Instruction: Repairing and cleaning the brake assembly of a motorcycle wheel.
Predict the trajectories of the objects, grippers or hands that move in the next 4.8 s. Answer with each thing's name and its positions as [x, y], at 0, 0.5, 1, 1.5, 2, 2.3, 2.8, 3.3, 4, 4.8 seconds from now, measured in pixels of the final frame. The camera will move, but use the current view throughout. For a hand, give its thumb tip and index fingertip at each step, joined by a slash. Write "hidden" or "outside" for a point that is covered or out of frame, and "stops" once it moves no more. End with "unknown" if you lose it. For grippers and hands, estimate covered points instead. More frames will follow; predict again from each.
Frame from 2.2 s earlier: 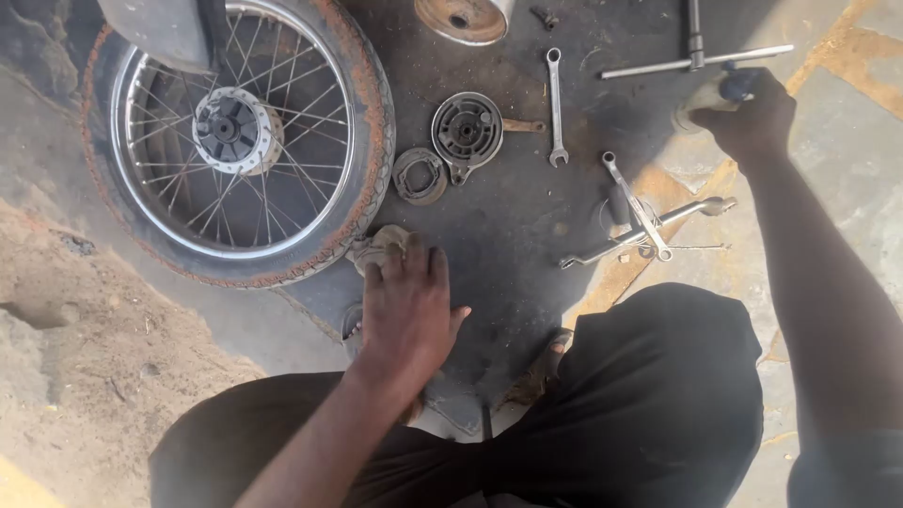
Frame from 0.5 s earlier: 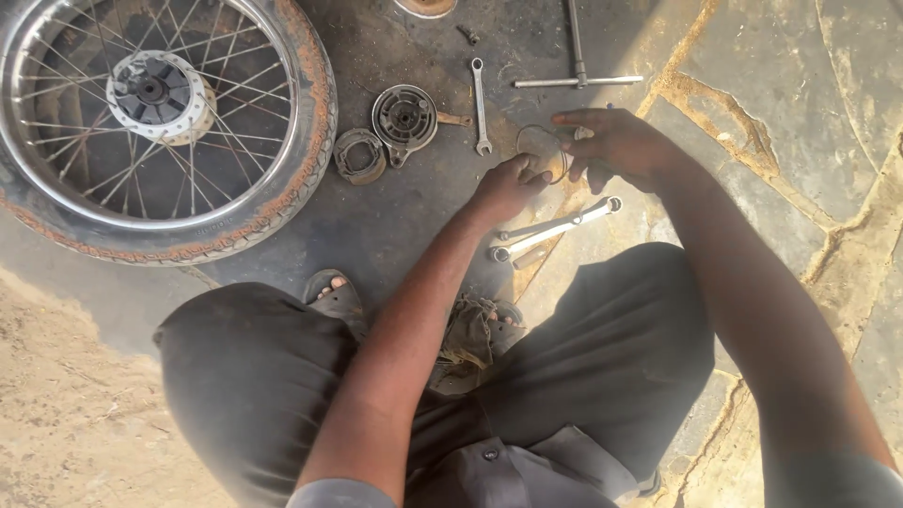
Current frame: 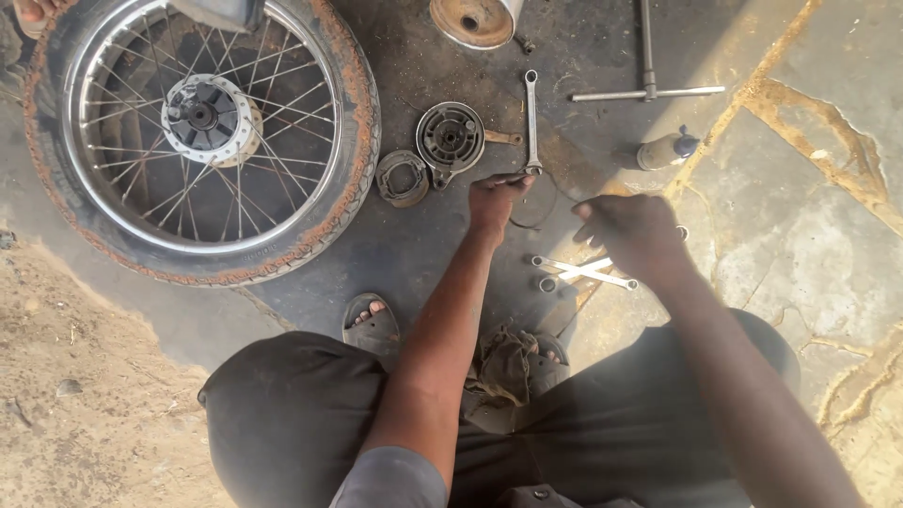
round metal brake backing plate: [450, 137] [456, 142] [453, 135] [505, 159] [425, 265] [353, 294] [295, 180] [210, 182] [250, 216] [214, 181]
thin wire with looped end: [536, 198] [565, 164] [553, 177] [565, 227] [524, 254] [524, 254] [524, 254] [524, 254] [532, 248] [514, 232]
left hand: [532, 178]/[537, 175] [470, 173]/[440, 174] [473, 156]/[440, 174] [506, 178]/[500, 183] [398, 247]/[368, 283] [363, 250]/[382, 278] [333, 197]/[368, 215] [270, 187]/[321, 204] [302, 222]/[348, 232] [286, 259]/[338, 211]
right hand: [592, 208]/[583, 209] [593, 179]/[595, 159] [608, 178]/[602, 163] [561, 203]/[576, 196] [575, 184]/[569, 173] [505, 310]/[484, 298] [501, 310]/[482, 304] [518, 298]/[496, 291] [492, 235]/[483, 232] [456, 235]/[448, 220]

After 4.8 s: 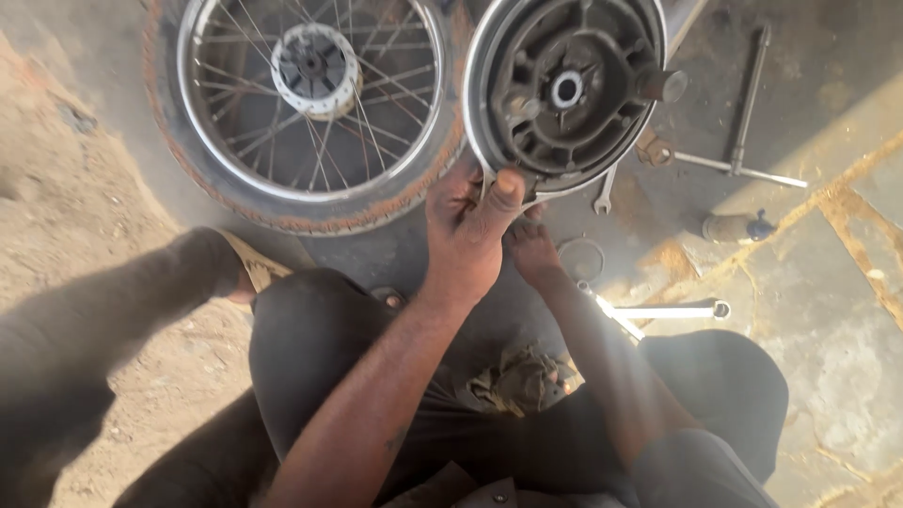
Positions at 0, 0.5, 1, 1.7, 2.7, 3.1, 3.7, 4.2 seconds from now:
round metal brake backing plate: [564, 90] [469, 80] [529, 92] [556, 128] [559, 149] [569, 152] [535, 189] [525, 179]
thin wire with looped end: [577, 260] [563, 187] [555, 207] [539, 250] [550, 251] [604, 256] [518, 290] [500, 282]
left hand: [504, 181]/[525, 165] [518, 186]/[520, 151] [532, 197]/[528, 159] [518, 198]/[517, 167] [519, 202]/[522, 174] [512, 186]/[520, 165] [432, 143]/[464, 174] [439, 145]/[488, 129]
right hand: [518, 246]/[514, 231] [582, 198]/[576, 177] [561, 229]/[555, 196] [574, 234]/[558, 204] [569, 241]/[557, 212] [599, 261]/[597, 240] [519, 284]/[520, 263] [520, 263]/[522, 240]

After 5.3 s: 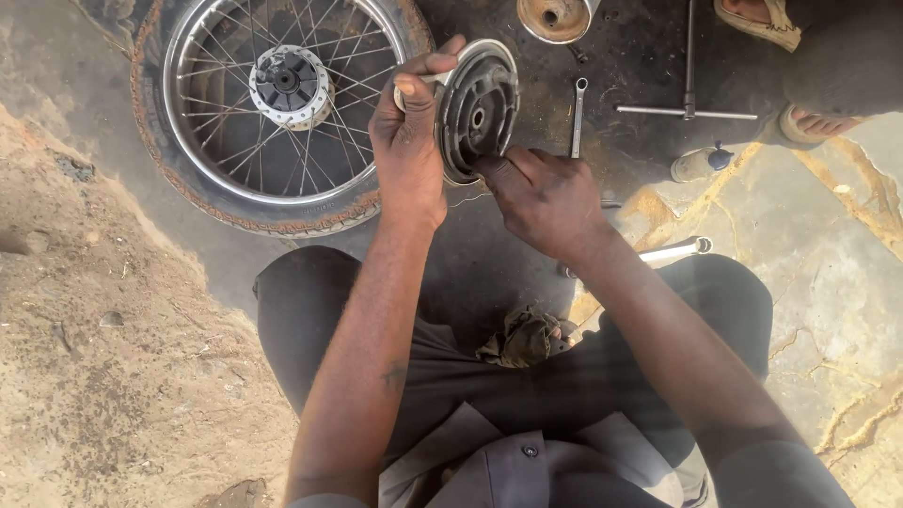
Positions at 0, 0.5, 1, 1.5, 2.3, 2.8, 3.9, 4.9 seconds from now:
round metal brake backing plate: [477, 113] [472, 112] [490, 114] [495, 117] [479, 106] [493, 111] [490, 131] [475, 118]
thin wire with looped end: [473, 199] [477, 207] [601, 213] [619, 210] [647, 205] hidden [540, 160] [565, 144]
left hand: [409, 87]/[452, 67] [391, 76]/[440, 71] [431, 90]/[470, 79] [411, 92]/[452, 79] [364, 79]/[412, 70] [386, 76]/[429, 72] [419, 63]/[455, 74] [339, 51]/[394, 64]
right hand: [491, 178]/[479, 161] [488, 189]/[481, 170] [504, 195]/[496, 178] [530, 160]/[513, 135] [541, 159]/[528, 137] [551, 140]/[543, 129] [555, 152]/[546, 138] [582, 178]/[573, 154]

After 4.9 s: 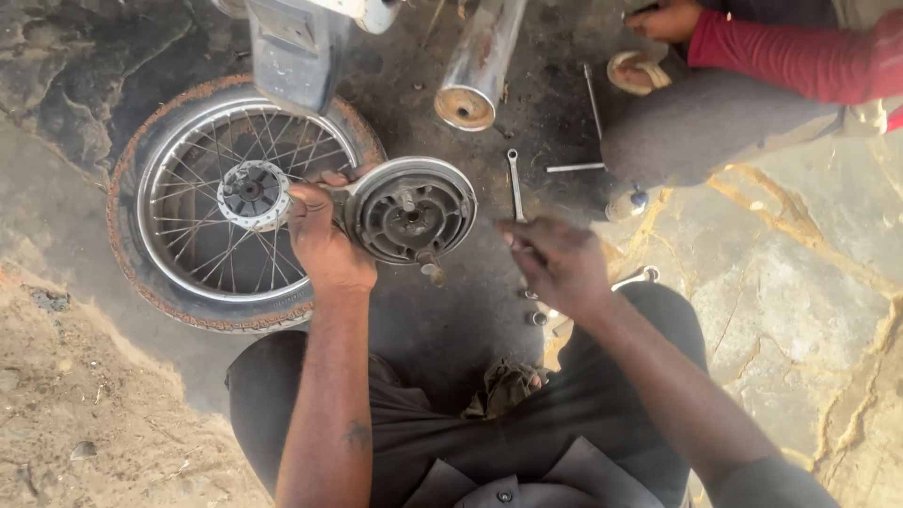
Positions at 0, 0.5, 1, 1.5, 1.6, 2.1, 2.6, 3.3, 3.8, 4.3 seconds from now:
round metal brake backing plate: [411, 212] [412, 220] [398, 218] [413, 222] [412, 226] [425, 233] [429, 232] [412, 221] [418, 228] [424, 220]
thin wire with looped end: [490, 219] [498, 211] [492, 233] [605, 184] [630, 222] [612, 219] [595, 216] [484, 231] [482, 216] [596, 197]
left hand: [292, 183]/[338, 183] [287, 190]/[336, 187] [279, 193]/[327, 192] [355, 222]/[383, 203] [357, 222]/[385, 206] [379, 218]/[402, 208] [385, 217]/[407, 208] [335, 194]/[369, 188] [342, 200]/[374, 196] [377, 200]/[397, 194]
right hand: [509, 243]/[496, 226] [481, 218]/[496, 216] [490, 273]/[500, 238] [484, 221]/[473, 209] [503, 220]/[495, 211] [492, 247]/[479, 235] [505, 245]/[495, 235] [497, 239]/[494, 235] [493, 233]/[488, 224] [483, 220]/[473, 207]

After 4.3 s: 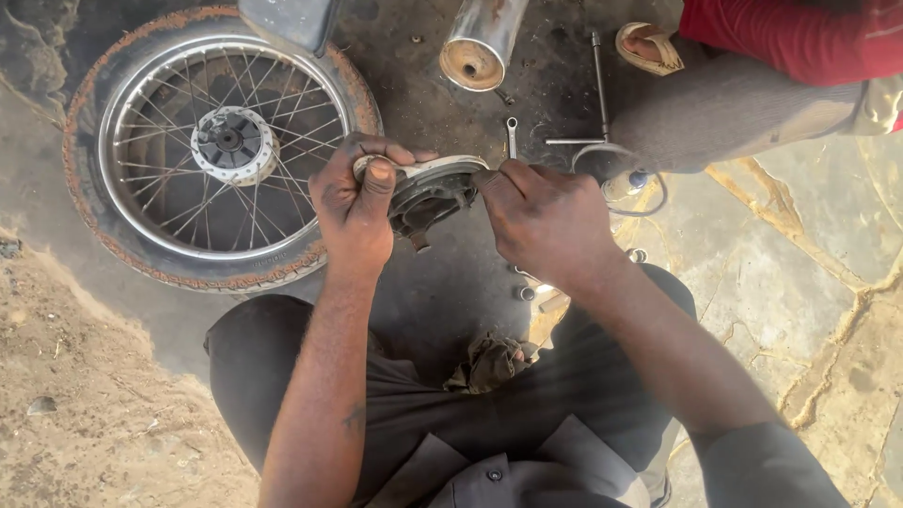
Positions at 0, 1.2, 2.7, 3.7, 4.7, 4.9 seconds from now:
round metal brake backing plate: [435, 192] [434, 195] [413, 175] [429, 174] stops
thin wire with looped end: [621, 178] [603, 244] [536, 215] hidden [551, 239] hidden
left hand: [387, 166]/[404, 162] [397, 163]/[417, 145] [319, 155]/[354, 145] [376, 169]/[395, 158] [380, 158]/[397, 153] [374, 158]/[392, 156]
right hand: [495, 196]/[487, 181] [472, 199]/[459, 187] [444, 250]/[429, 231] [462, 215]/[454, 210] [448, 206]/[451, 201] [434, 218]/[436, 217]

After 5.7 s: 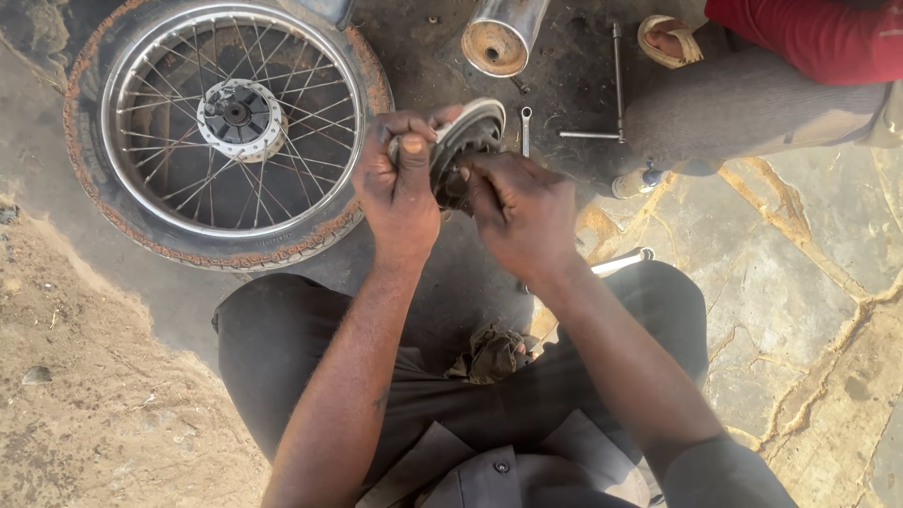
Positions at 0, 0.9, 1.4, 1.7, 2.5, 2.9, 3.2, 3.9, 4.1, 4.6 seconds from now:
round metal brake backing plate: [467, 151] [451, 158] [442, 162] [433, 165] [435, 164] [434, 162] [443, 154] [455, 150] [459, 152] [448, 150]
thin wire with looped end: hidden hidden hidden [570, 261] [572, 216] [559, 239] [565, 241] hidden hidden hidden
left hand: [414, 138]/[427, 135] [397, 130]/[416, 135] [380, 119]/[398, 125] [380, 116]/[397, 123] [388, 118]/[403, 122] [393, 116]/[405, 118] [405, 120]/[415, 126] [401, 131]/[419, 132] [382, 120]/[407, 124] [353, 107]/[384, 116]
right hand: [467, 185]/[457, 187] [463, 189]/[456, 171] [447, 213]/[444, 205] [452, 228]/[447, 216] [451, 223]/[451, 212] [458, 222]/[457, 220] [467, 212]/[472, 215] [480, 191]/[472, 186] [518, 157]/[513, 152] [496, 200]/[490, 192]

